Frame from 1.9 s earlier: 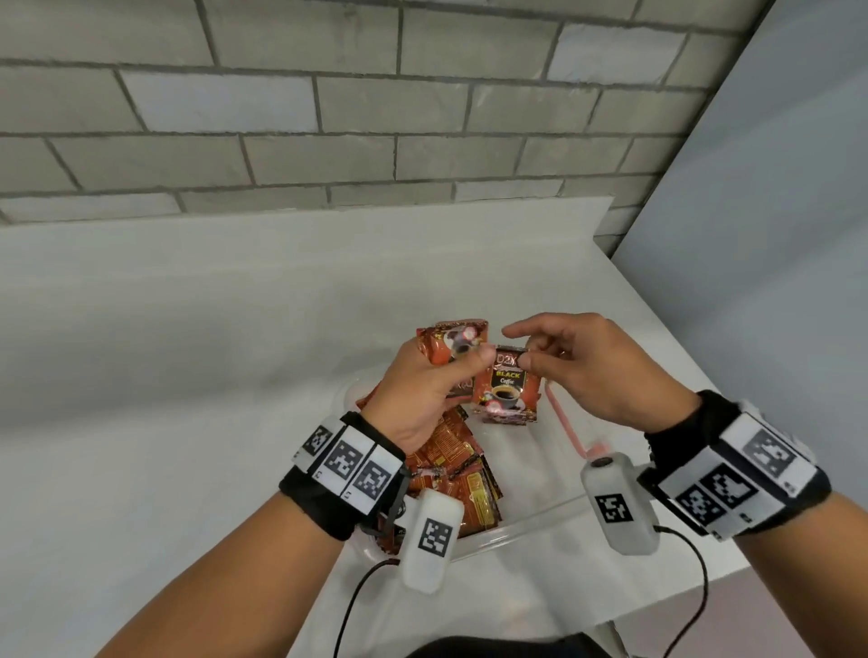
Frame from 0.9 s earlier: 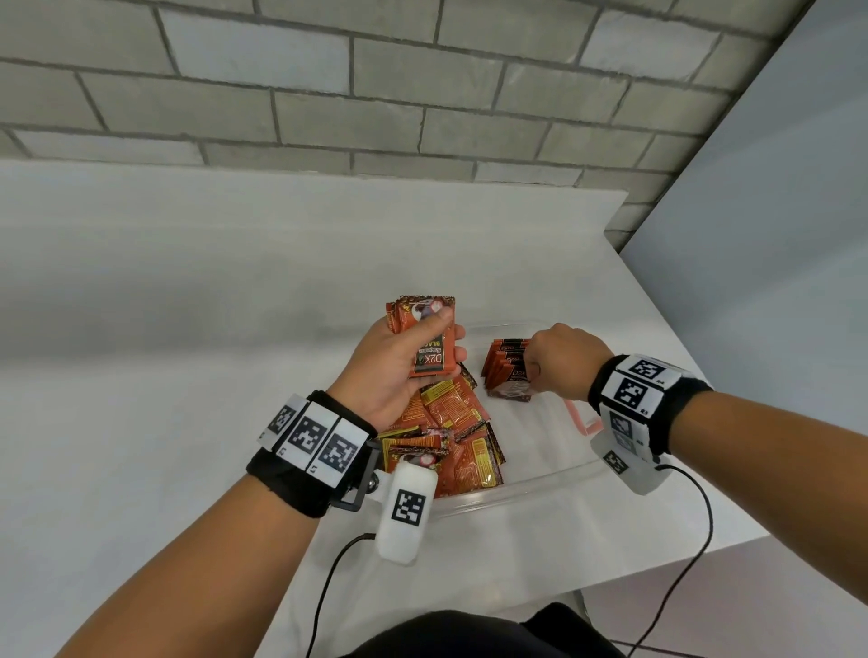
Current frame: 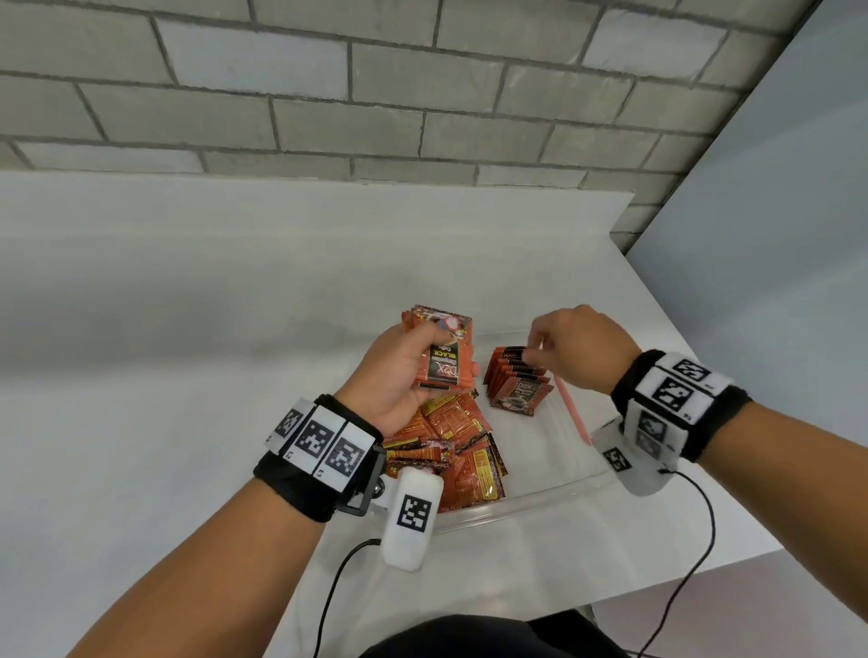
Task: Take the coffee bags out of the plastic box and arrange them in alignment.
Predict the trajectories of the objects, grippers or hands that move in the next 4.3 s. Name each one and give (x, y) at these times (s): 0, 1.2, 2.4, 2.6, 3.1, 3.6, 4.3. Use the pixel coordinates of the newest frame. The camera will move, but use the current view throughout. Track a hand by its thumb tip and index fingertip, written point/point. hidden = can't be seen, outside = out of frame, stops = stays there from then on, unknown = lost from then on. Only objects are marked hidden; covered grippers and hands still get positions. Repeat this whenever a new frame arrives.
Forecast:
small stack of orange coffee bags: (439, 346) (489, 372) (433, 371) (432, 373) (434, 374) (456, 377) (456, 358)
orange and black coffee bag: (446, 351) (535, 344) (519, 389) (518, 388) (520, 391) (535, 396) hidden
orange and black coffee bag: hidden hidden (438, 376) (436, 378) (438, 379) (489, 389) (499, 378)
left hand: (452, 334)/(463, 328) (521, 372)/(531, 348) (449, 339)/(463, 339) (449, 341)/(464, 340) (448, 345)/(463, 346) (493, 369)/(494, 357) (498, 368)/(501, 345)
right hand: (520, 351)/(532, 351) (556, 346)/(550, 319) (538, 384)/(542, 379) (536, 386)/(541, 379) (535, 388)/(549, 376) (521, 357)/(517, 349) (521, 417)/(522, 392)

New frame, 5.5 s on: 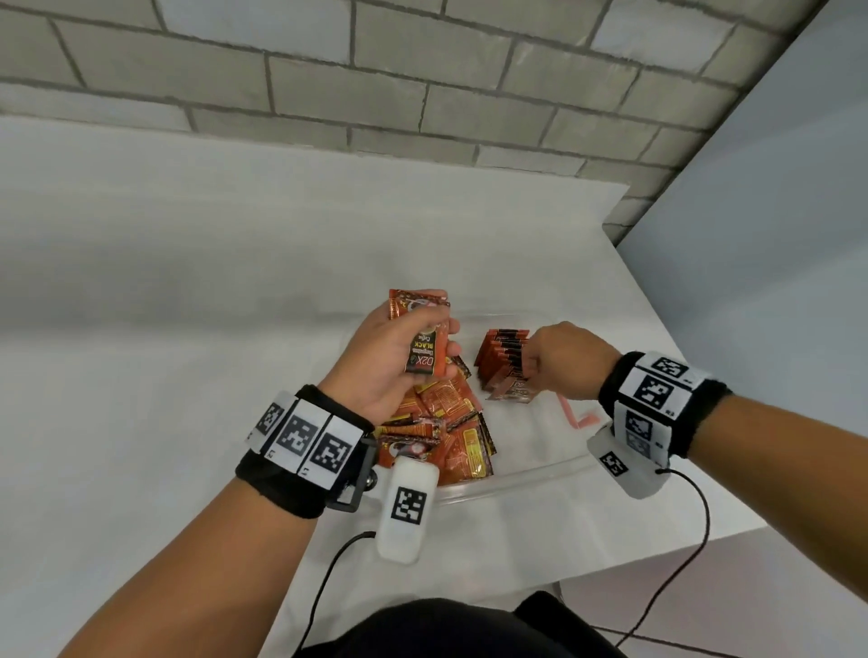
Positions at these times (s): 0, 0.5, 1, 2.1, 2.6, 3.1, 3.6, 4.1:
small stack of orange coffee bags: (420, 331) (415, 332) (419, 332) (462, 350) hidden hidden hidden hidden
orange and black coffee bag: (425, 338) (418, 337) (422, 337) (488, 371) (520, 323) (507, 347) (521, 374) (518, 381)
orange and black coffee bag: hidden hidden hidden hidden (468, 345) (458, 328) (421, 322) (412, 320)
left hand: (447, 305)/(451, 302) (439, 306)/(445, 304) (445, 307)/(448, 304) (503, 341)/(500, 330) (510, 346)/(520, 335) (508, 336)/(514, 320) (442, 297)/(451, 293) (439, 293)/(445, 295)
right hand: (534, 381)/(540, 383) (534, 374)/(539, 371) (528, 374)/(534, 363) (504, 353)/(502, 335) (526, 352)/(536, 338) (517, 368)/(512, 296) (540, 366)/(541, 362) (536, 373)/(538, 376)

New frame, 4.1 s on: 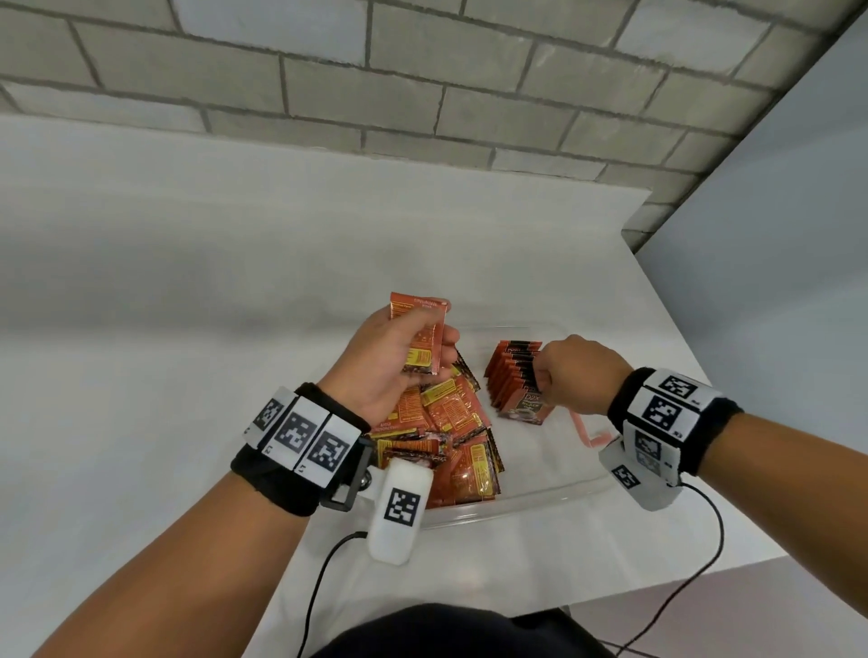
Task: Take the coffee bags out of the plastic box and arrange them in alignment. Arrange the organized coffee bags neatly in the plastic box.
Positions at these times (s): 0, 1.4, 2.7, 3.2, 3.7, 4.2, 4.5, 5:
orange and black coffee bag: (529, 395) (544, 410) (544, 410) hidden hidden hidden hidden hidden
orange and black coffee bag: (420, 334) (555, 341) (579, 412) (548, 410) (542, 408) (541, 410) (545, 410) hidden
left hand: (449, 307)/(456, 308) (517, 323)/(523, 343) (525, 311)/(499, 337) (523, 325)/(538, 362) (526, 333)/(537, 365) (528, 337)/(539, 367) (459, 287)/(479, 305) (364, 369)/(356, 349)
right hand: (548, 388)/(550, 392) (567, 340)/(575, 341) (576, 399)/(567, 393) (564, 398)/(559, 394) (549, 395)/(549, 381) (546, 402)/(551, 385) (526, 389)/(528, 374) (450, 401)/(464, 389)

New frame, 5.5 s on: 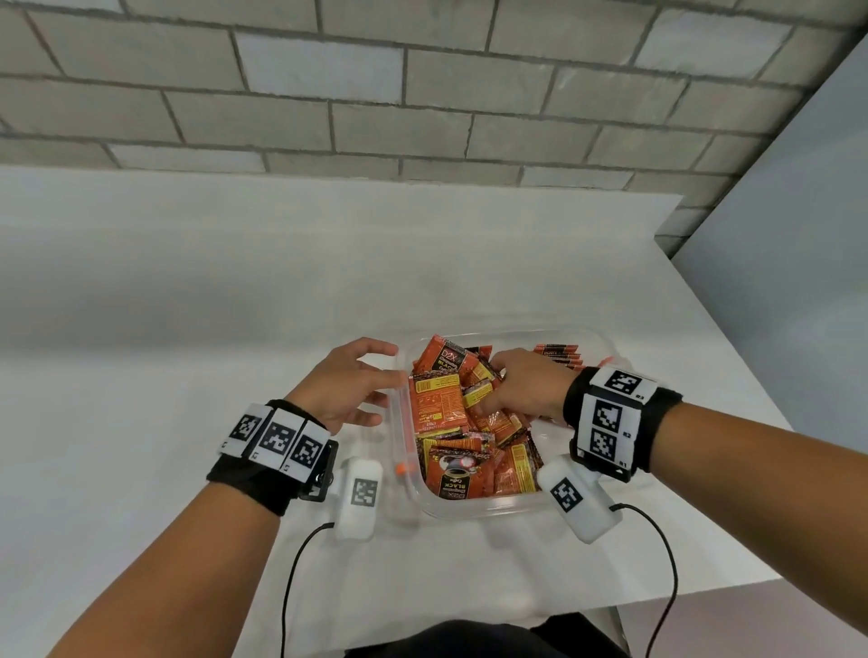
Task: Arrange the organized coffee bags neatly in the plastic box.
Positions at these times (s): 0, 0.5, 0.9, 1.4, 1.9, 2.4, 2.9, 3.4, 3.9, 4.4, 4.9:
large bunch of orange coffee bags: (491, 399) (539, 383) (521, 373) (491, 377) (546, 349) (531, 361) (527, 349) (533, 330) (533, 327) (549, 333) (566, 341)
left hand: (411, 372)/(402, 351) (410, 372)/(404, 355) (410, 372)/(406, 359) (408, 372)/(404, 360) (450, 297)/(440, 277) (540, 354)/(563, 339) (525, 343)/(536, 328) (521, 336)/(525, 325) (508, 321)/(522, 318) (512, 316)/(531, 317) (549, 304)/(576, 330)
right hand: (469, 414)/(483, 382) (533, 388)/(528, 376) (513, 378)/(512, 362) (472, 374)/(474, 356) (541, 344)/(531, 328) (521, 348)/(519, 311) (560, 337)/(560, 318) (575, 340)/(569, 308) (566, 330)/(554, 316) (579, 327)/(573, 307) (562, 337)/(552, 317)

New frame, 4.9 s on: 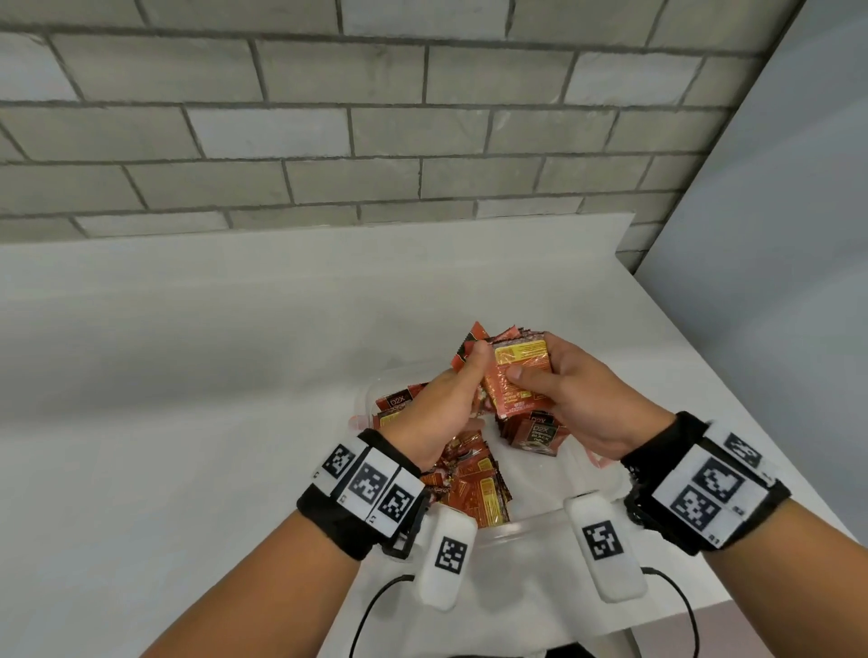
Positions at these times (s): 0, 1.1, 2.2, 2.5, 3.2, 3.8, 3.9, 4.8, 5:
large bunch of orange coffee bags: (510, 370) (505, 391) (496, 391) (488, 392) (481, 380) (433, 366) (432, 366) (434, 373) (439, 375)
orange and black coffee bag: hidden hidden (515, 386) (539, 359) (522, 392) (537, 432) (540, 432) (543, 439) (546, 437)
left hand: (485, 337)/(519, 358) (509, 353)/(537, 359) (508, 379)/(522, 343) (498, 361)/(518, 353) (527, 394)/(518, 337) (457, 348)/(452, 334) (457, 348)/(454, 334) (456, 354)/(455, 334) (451, 354)/(456, 342)
right hand: (507, 367)/(498, 347) (481, 445)/(478, 309) (515, 368)/(517, 315) (545, 352)/(556, 333) (528, 373)/(515, 334) (564, 428)/(562, 435) (566, 428)/(563, 434) (556, 431)/(561, 418) (555, 408)/(560, 407)

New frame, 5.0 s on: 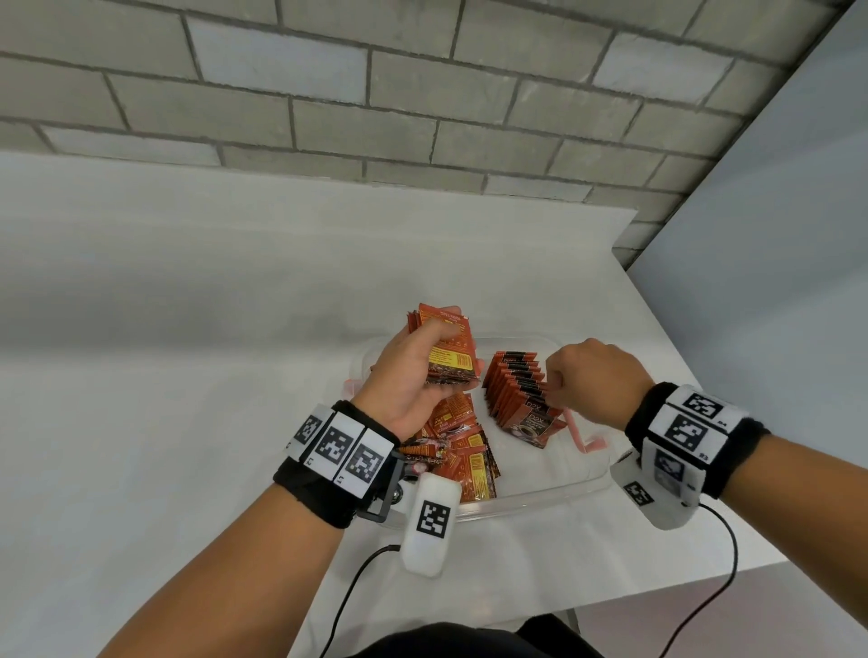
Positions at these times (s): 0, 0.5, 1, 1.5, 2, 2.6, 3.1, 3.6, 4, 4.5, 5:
large bunch of orange coffee bags: (445, 346) (486, 361) (457, 340) (463, 350) (440, 349) (436, 351) (439, 352) (446, 355) (474, 362) (458, 351) (475, 359)
orange and black coffee bag: (450, 349) (508, 364) (508, 356) (515, 349) (544, 427) (531, 429) (531, 428) (537, 430) stops
orange and black coffee bag: hidden hidden hidden hidden (447, 360) (445, 362) (447, 363) (452, 364) (497, 376) (491, 362) (513, 383)
left hand: (461, 326)/(466, 315) (506, 342)/(517, 332) (488, 341)/(488, 301) (499, 361)/(492, 309) (459, 328)/(461, 311) (456, 329)/(461, 314) (458, 330)/(464, 316) (454, 341)/(469, 323) (505, 360)/(508, 331) (488, 352)/(493, 319) (515, 370)/(510, 326)
right hand: (550, 392)/(556, 392) (513, 351)/(510, 325) (536, 370)/(537, 341) (533, 355)/(532, 335) (553, 423)/(550, 419) (554, 408)/(552, 415) (549, 413)/(555, 413) (543, 393)/(554, 395) (512, 360)/(505, 333) (514, 409)/(513, 379) (526, 362)/(516, 342)

